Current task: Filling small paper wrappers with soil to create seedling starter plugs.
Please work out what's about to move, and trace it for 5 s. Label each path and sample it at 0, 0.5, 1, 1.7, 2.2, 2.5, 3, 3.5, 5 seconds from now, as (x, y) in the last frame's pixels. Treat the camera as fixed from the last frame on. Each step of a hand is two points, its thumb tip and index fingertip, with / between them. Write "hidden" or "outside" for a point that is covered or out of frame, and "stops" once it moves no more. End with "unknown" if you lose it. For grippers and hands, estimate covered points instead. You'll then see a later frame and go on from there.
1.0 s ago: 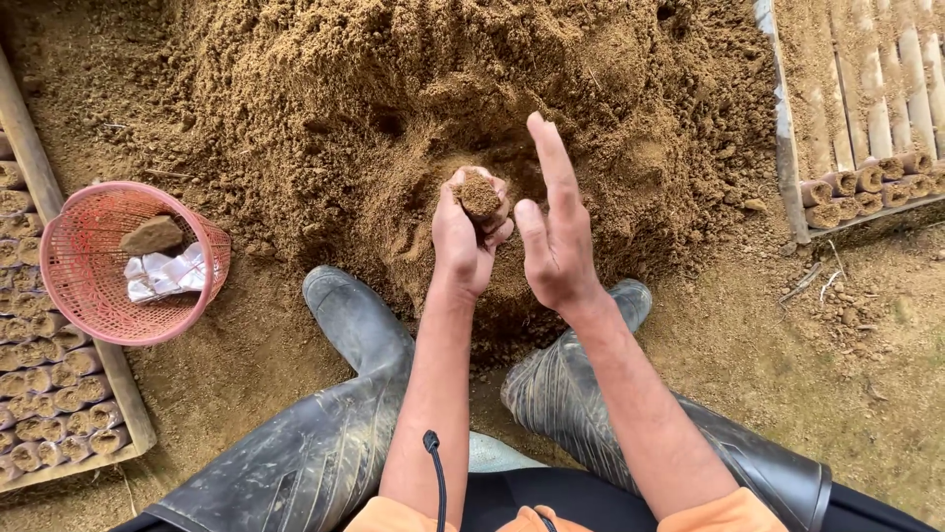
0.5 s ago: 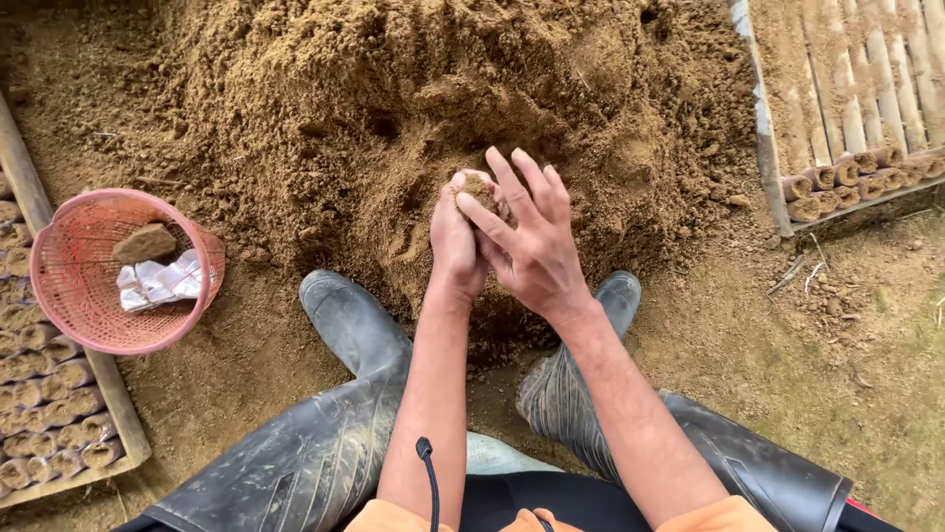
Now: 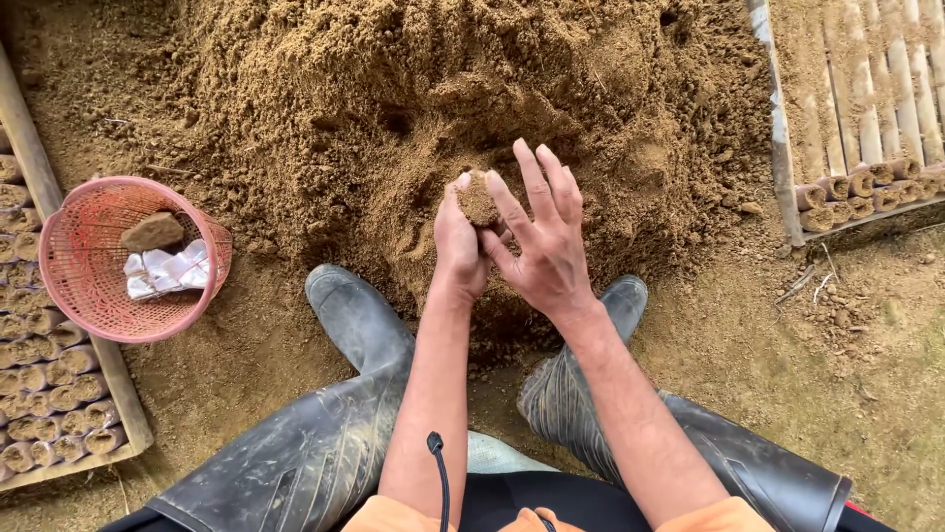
soil-filled paper wrapper: (478, 199) (477, 199) (477, 199) (474, 199) (478, 198) (480, 197) (486, 210) (490, 233) hidden
left hand: (463, 171)/(486, 182) (460, 176)/(487, 182) (457, 177)/(486, 186) (461, 176)/(484, 184) (468, 174)/(490, 180) (470, 175)/(496, 181) (462, 183)/(488, 194) (477, 196)/(500, 206) (509, 232)/(510, 170)
right hand: (482, 225)/(480, 178) (478, 226)/(465, 190) (482, 227)/(464, 192) (484, 227)/(476, 186) (482, 225)/(464, 194) (479, 225)/(465, 190) (484, 233)/(462, 182) (495, 237)/(481, 199) (730, 147)/(725, 111)

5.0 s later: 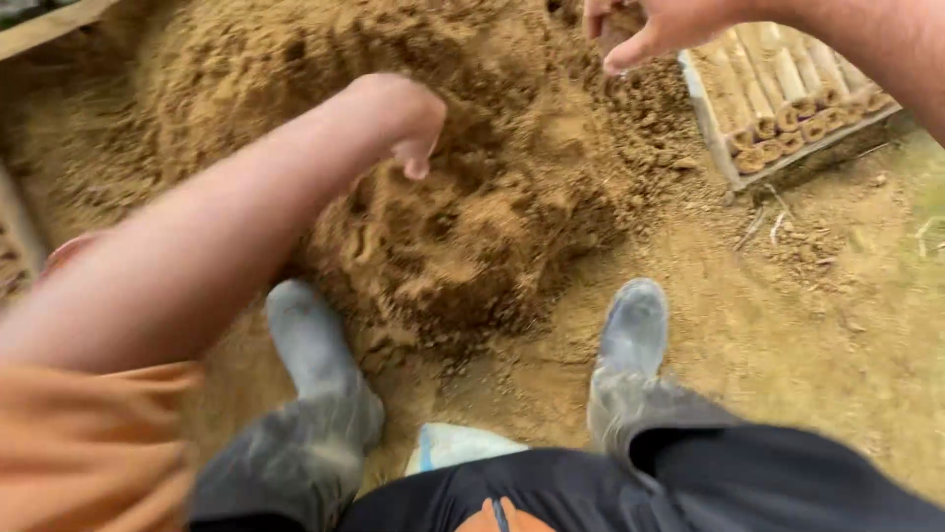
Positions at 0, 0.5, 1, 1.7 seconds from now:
left hand: (418, 184)/(414, 133) (498, 233)/(520, 178) (474, 240)/(498, 186) (466, 243)/(489, 191)
right hand: (609, 69)/(596, 39) outside (822, 63)/(831, 41) (845, 54)/(815, 42)

